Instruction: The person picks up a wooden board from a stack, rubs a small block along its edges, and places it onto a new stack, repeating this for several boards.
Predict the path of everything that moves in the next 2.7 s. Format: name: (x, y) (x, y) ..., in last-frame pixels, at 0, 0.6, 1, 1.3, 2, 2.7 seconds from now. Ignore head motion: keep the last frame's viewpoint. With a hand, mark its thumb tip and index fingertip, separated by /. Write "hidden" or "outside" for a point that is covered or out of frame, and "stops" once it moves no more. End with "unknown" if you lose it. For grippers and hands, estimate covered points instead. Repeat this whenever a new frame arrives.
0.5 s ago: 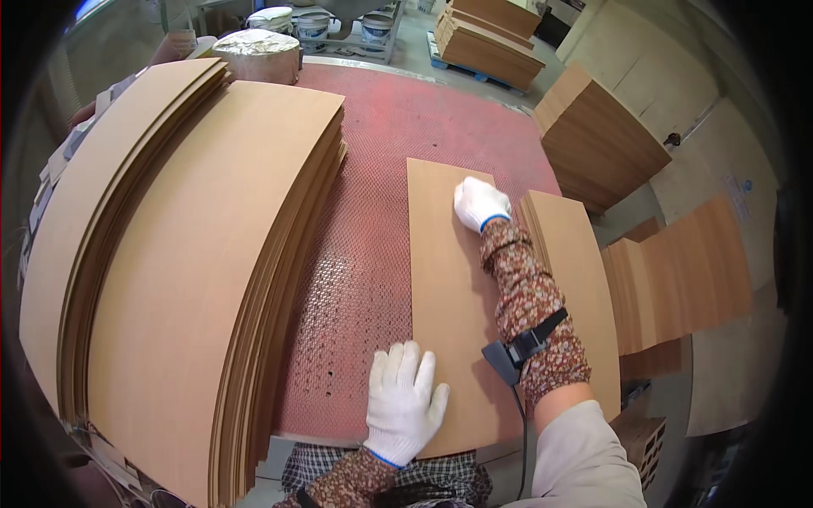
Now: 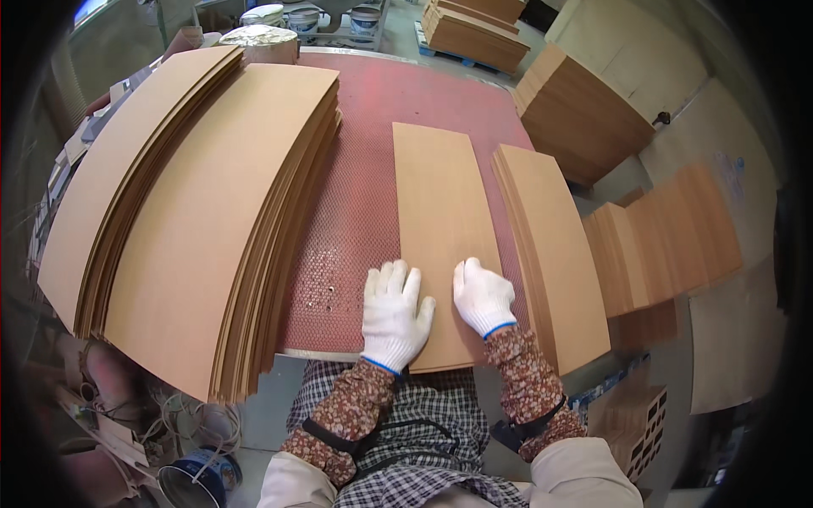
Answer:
small sanding block: (462, 265) (466, 367) (457, 365) (448, 283) hidden hidden
right hand: (457, 269)/(470, 276) (458, 368)/(470, 380) (450, 366)/(462, 377) (442, 287)/(454, 294) (423, 132)/(427, 136) (432, 184)/(441, 190)

